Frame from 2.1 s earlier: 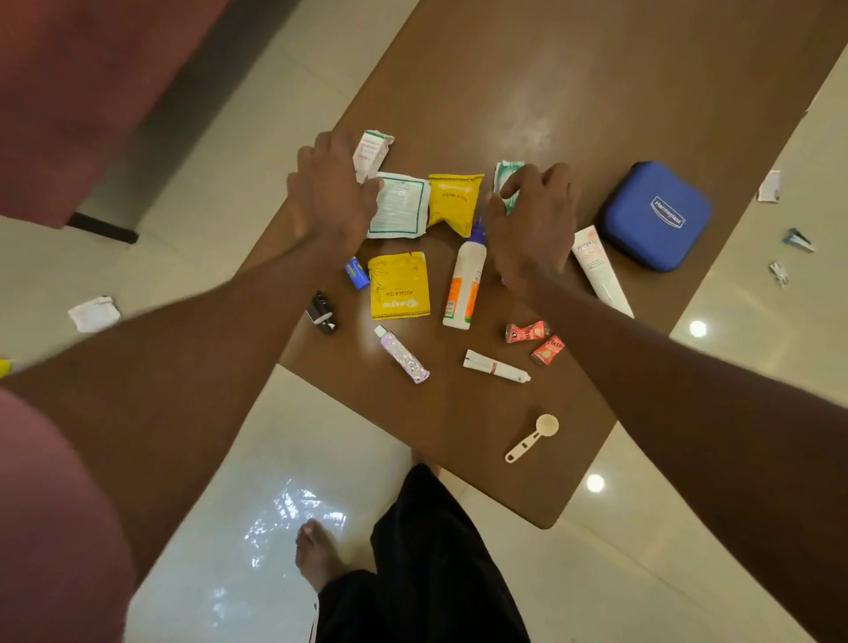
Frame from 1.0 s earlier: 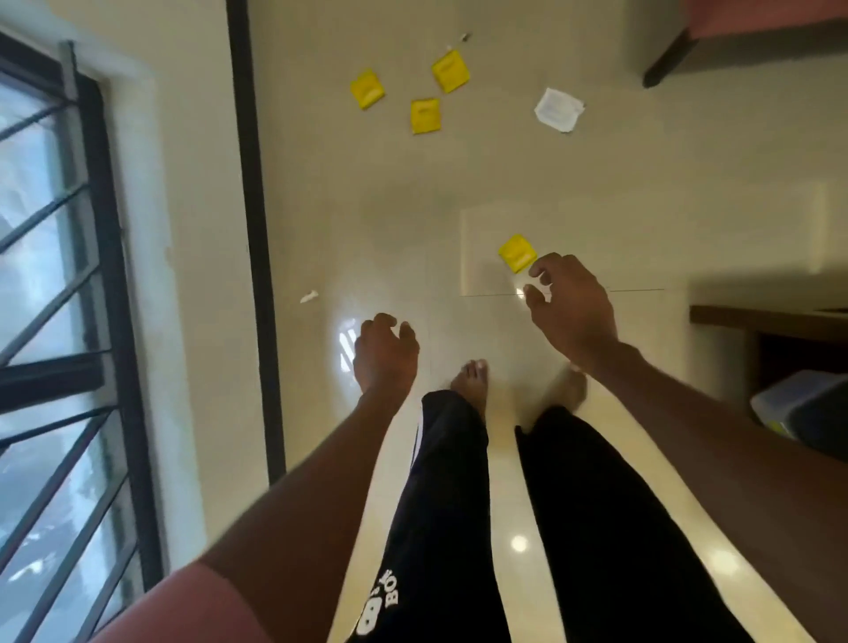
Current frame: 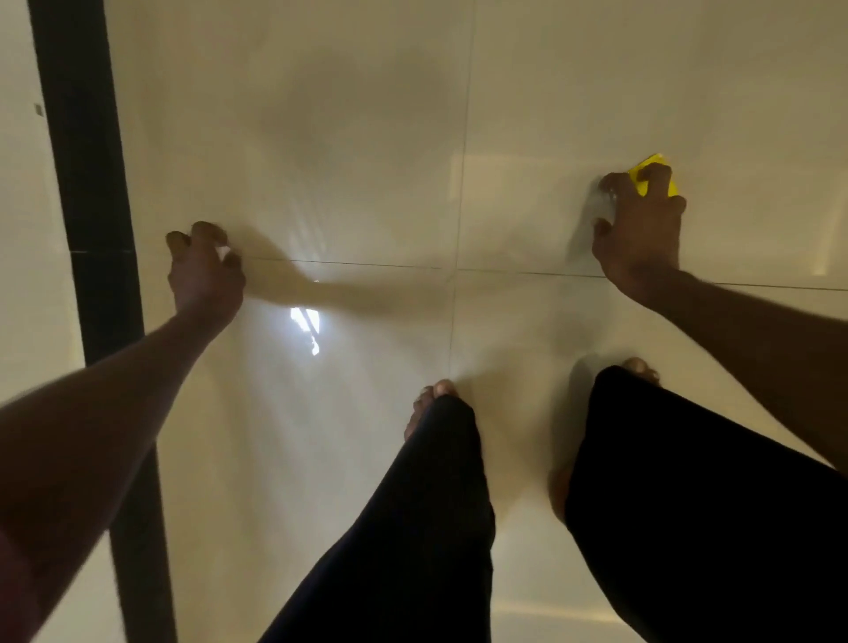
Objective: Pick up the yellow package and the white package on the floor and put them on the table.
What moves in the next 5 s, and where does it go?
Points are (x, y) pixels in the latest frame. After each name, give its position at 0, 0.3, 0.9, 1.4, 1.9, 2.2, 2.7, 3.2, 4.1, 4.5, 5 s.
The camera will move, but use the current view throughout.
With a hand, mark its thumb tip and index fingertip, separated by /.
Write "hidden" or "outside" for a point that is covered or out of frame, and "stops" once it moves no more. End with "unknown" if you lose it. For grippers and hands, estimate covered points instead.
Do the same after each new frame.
small white dropper bottle: (223, 251) (329, 262) (681, 198) hidden hidden hidden hidden hidden hidden hidden hidden
yellow sachet: (652, 176) (595, 210) outside hidden hidden hidden hidden hidden hidden hidden hidden
left hand: (234, 262)/(223, 243) (336, 267)/(334, 256) (745, 187)/(754, 175) unknown
right hand: (604, 232)/(607, 195) (604, 239)/(591, 216) outside unknown

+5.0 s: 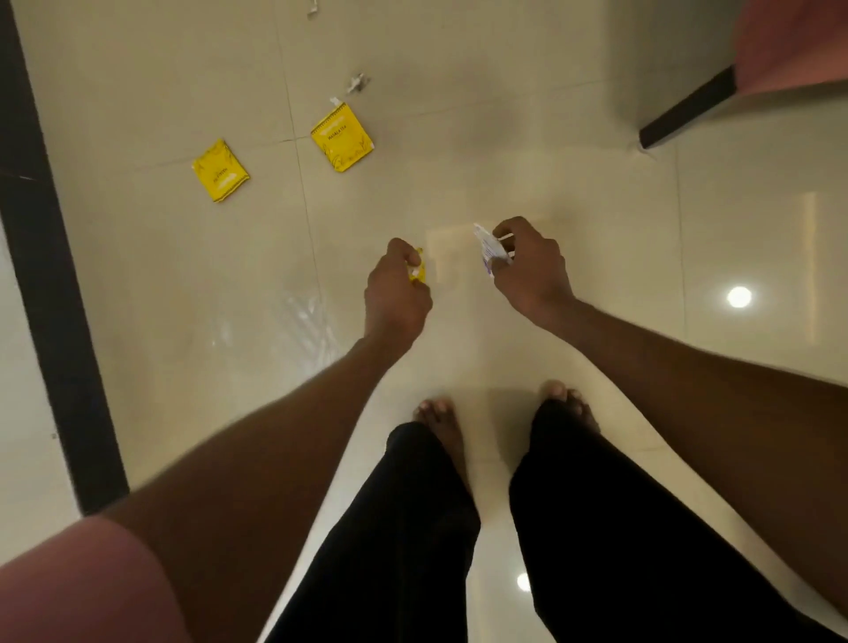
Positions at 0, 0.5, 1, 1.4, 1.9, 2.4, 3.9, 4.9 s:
yellow sachet: (417, 266) (740, 436) hidden hidden hidden hidden hidden hidden
white packet with purple logo: (490, 248) outside hidden hidden hidden outside hidden hidden
yellow sachet: (220, 170) (220, 170) (220, 170) (220, 170) (220, 170) (220, 170) (220, 170) (204, 159)
left hand: (412, 293)/(417, 264) (683, 441)/(674, 356) unknown
right hand: (499, 263)/(497, 242) outside unknown

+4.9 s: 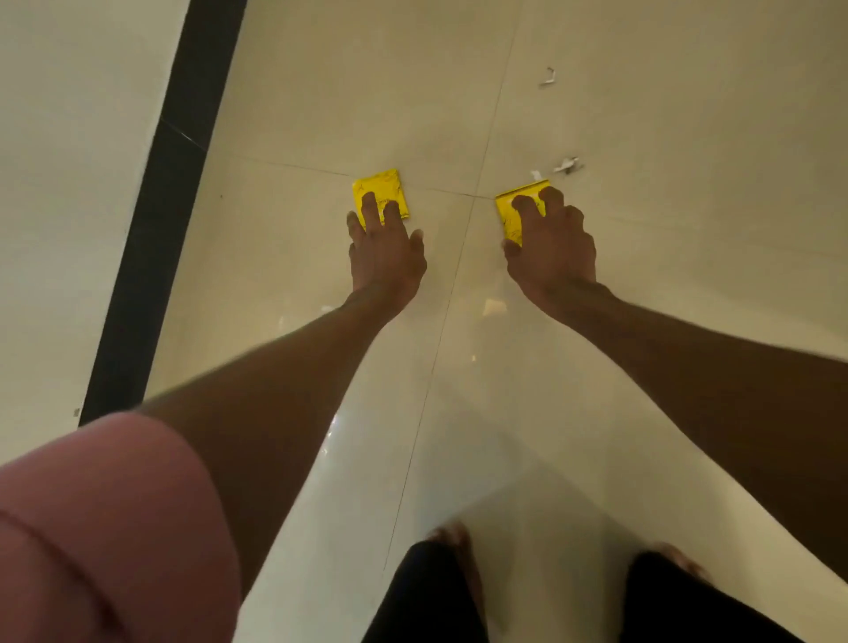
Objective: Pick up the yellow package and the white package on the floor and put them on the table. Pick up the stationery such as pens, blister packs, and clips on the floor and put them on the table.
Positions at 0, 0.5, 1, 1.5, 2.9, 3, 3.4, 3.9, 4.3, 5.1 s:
yellow sachet: (380, 196) (421, 268) (515, 390) hidden hidden hidden hidden hidden hidden hidden
yellow sachet: (522, 209) (496, 277) (643, 385) hidden hidden hidden hidden hidden hidden hidden
left hand: (412, 237)/(388, 210) (397, 303)/(408, 269) (501, 488)/(549, 389) unknown
right hand: (513, 246)/(523, 212) (514, 299)/(506, 273) (721, 460)/(659, 350) unknown

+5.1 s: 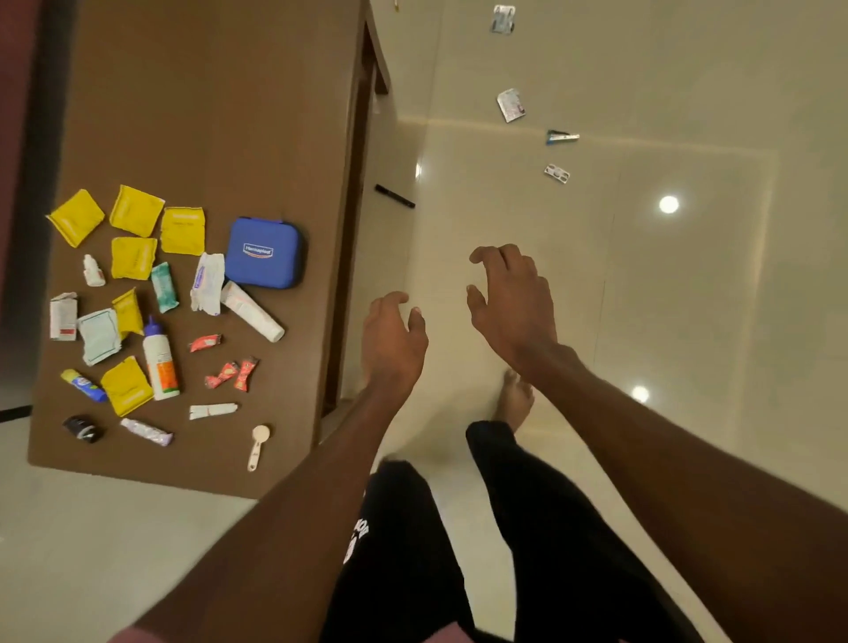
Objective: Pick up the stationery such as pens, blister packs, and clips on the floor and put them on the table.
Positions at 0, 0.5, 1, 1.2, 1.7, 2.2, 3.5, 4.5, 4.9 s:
black marker pen: (395, 196) (395, 196) (395, 196) (393, 186) (447, 162) (372, 109) (175, 162) hidden hidden
blue blister pack with foil back: (510, 105) (510, 105) (510, 105) (508, 103) (481, 150) (398, 87) (227, 160) (233, 161) (233, 161)
left hand: (414, 307)/(405, 294) (424, 181)/(416, 189) (417, 192)/(401, 178) (413, 194)/(396, 187) (453, 185)/(447, 167) (379, 118)/(383, 121) (187, 173)/(175, 168) (559, 95)/(551, 105) (576, 153)/(575, 145)
right hand: (476, 287)/(479, 257) (490, 124)/(490, 107) (496, 123)/(504, 110) (500, 123)/(507, 108) (488, 156)/(489, 149) (404, 80)/(389, 75) (250, 164)/(214, 142) (607, 43)/(602, 32) (593, 103)/(593, 91)

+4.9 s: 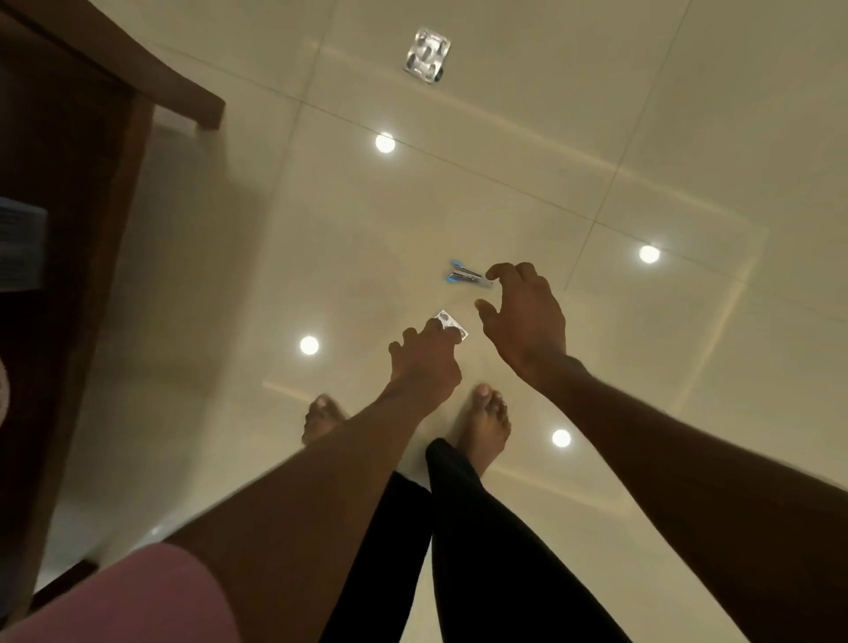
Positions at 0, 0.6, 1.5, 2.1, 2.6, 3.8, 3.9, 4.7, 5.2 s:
small silver blister strip: (450, 325) (452, 327) outside outside outside hidden hidden hidden hidden
small blue and silver stapler: (468, 274) (456, 272) outside outside outside hidden hidden hidden hidden
left hand: (447, 361)/(455, 338) (436, 335)/(448, 312) outside outside outside outside outside outside (448, 79)/(436, 41)
right hand: (485, 301)/(494, 275) (470, 303)/(454, 276) outside outside outside outside outside outside outside

